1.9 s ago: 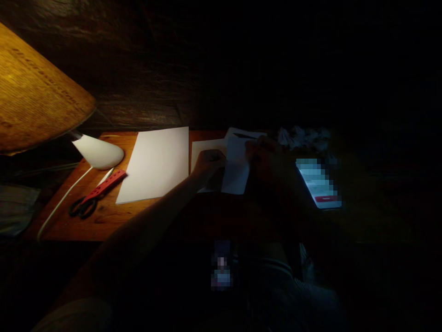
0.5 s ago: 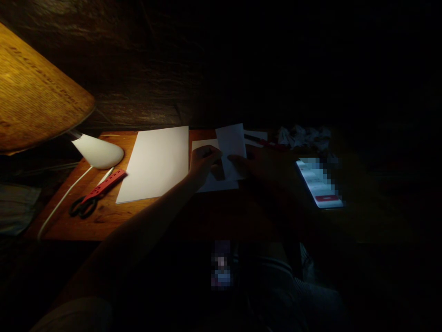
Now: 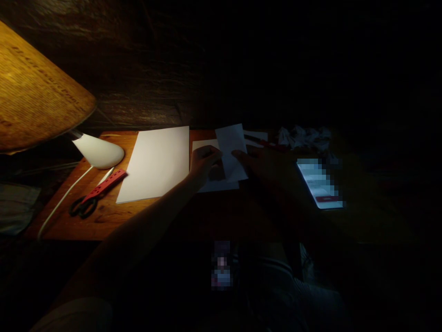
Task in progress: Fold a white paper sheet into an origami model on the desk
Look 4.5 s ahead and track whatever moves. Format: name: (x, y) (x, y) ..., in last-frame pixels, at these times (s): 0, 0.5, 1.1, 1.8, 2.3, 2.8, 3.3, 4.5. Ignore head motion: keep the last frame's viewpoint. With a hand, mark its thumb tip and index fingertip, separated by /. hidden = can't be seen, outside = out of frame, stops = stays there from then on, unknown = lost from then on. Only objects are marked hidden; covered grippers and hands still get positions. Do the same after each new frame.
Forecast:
small folded white paper: (231, 152) (226, 147) (225, 146) (221, 142) (221, 141) (220, 140) (218, 138) (234, 155)
left hand: (222, 154)/(218, 158) (217, 150)/(213, 155) (216, 149)/(214, 154) (212, 146)/(209, 151) (212, 145)/(210, 148) (211, 144)/(210, 148) (208, 143)/(207, 147) (223, 155)/(220, 157)
right hand: (234, 152)/(234, 157) (228, 158)/(230, 159) (228, 159)/(230, 157) (232, 154)/(233, 160) (235, 156)/(236, 160) (235, 154)/(239, 161) (237, 153)/(239, 161) (239, 148)/(247, 161)

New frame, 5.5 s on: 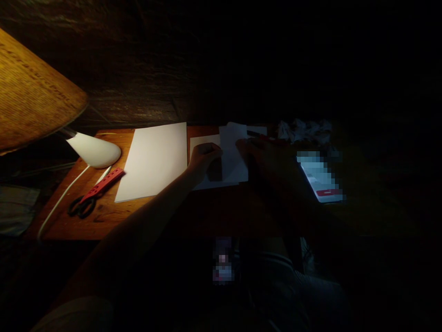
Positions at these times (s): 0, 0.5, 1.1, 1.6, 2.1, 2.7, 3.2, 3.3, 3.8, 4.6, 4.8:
small folded white paper: (233, 154) (237, 156) (237, 158) (232, 151) (226, 145) (223, 142) (220, 138) (220, 138) (223, 148) (230, 162) (230, 162)
left hand: (223, 153)/(220, 155) (226, 156)/(221, 157) (225, 157)/(222, 159) (220, 152)/(218, 154) (217, 147)/(215, 151) (212, 144)/(210, 148) (211, 143)/(208, 148) (211, 143)/(208, 147) (202, 141)/(197, 137) (228, 170)/(233, 153) (228, 170)/(232, 154)
right hand: (239, 143)/(245, 154) (242, 141)/(248, 151) (244, 137)/(251, 149) (238, 145)/(244, 154) (233, 148)/(238, 157) (230, 152)/(232, 154) (232, 151)/(232, 153) (232, 152)/(233, 154) (245, 148)/(238, 147) (240, 161)/(236, 153) (239, 164)/(236, 153)

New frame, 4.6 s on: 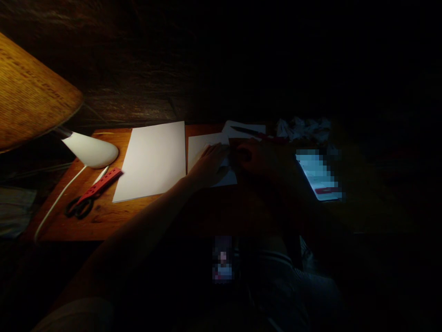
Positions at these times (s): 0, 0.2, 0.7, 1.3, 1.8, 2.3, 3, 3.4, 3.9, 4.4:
right hand: (238, 160)/(235, 152) (238, 162)/(235, 152) (239, 163)/(234, 152) (239, 166)/(234, 151) (236, 164)/(236, 161) (249, 158)/(245, 159) (237, 166)/(231, 158) (238, 161)/(236, 160) (239, 161)/(235, 157) (239, 163)/(234, 156)

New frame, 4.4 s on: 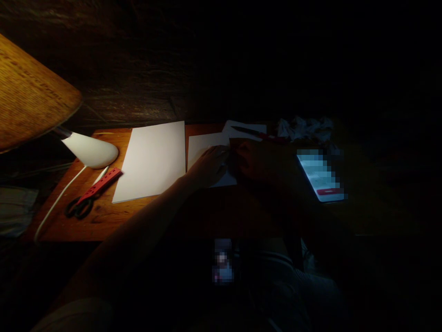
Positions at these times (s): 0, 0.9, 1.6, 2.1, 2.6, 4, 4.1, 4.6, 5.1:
left hand: (224, 167)/(232, 154) (220, 158)/(221, 151) (217, 159)/(213, 149) (218, 163)/(226, 150) (229, 167)/(232, 162) (221, 165)/(227, 152) (222, 166)/(226, 153) (218, 168)/(227, 151) (218, 170)/(227, 153)
right hand: (240, 163)/(234, 157) (244, 156)/(241, 156) (244, 162)/(248, 161) (247, 163)/(249, 160) (241, 161)/(239, 156) (232, 157)/(229, 157) (231, 157)/(229, 158) (233, 161)/(231, 163) (234, 167)/(230, 169)

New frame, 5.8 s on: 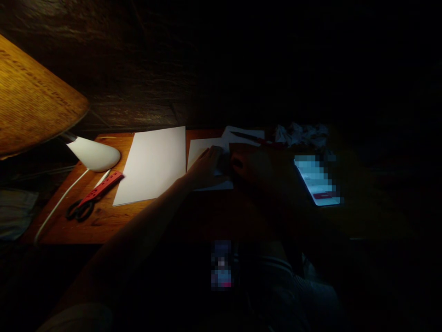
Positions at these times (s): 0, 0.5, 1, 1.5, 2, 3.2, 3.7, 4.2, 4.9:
right hand: (234, 162)/(233, 164) (233, 161)/(231, 165) (231, 157)/(231, 160) (231, 150)/(229, 154) (229, 144)/(231, 147) (227, 140)/(228, 141) (227, 142)/(228, 145) (229, 147)/(230, 151) (233, 155)/(232, 160)

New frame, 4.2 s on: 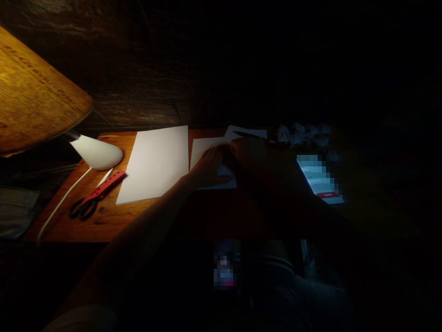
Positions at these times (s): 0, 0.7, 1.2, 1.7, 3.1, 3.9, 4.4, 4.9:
small folded white paper: (225, 165) (224, 164) (224, 164) (228, 163) (232, 160) stops
left hand: (231, 179)/(227, 155) (229, 177)/(232, 147) (220, 171)/(231, 151) (222, 167)/(229, 152) (218, 147)/(214, 151) (212, 145)/(210, 147) (214, 147)/(212, 150) (210, 145)/(208, 147)
right hand: (232, 147)/(233, 150) (236, 154)/(235, 159) (238, 167)/(236, 171) (238, 162)/(238, 162) (249, 147)/(252, 153) (255, 145)/(258, 151) stops

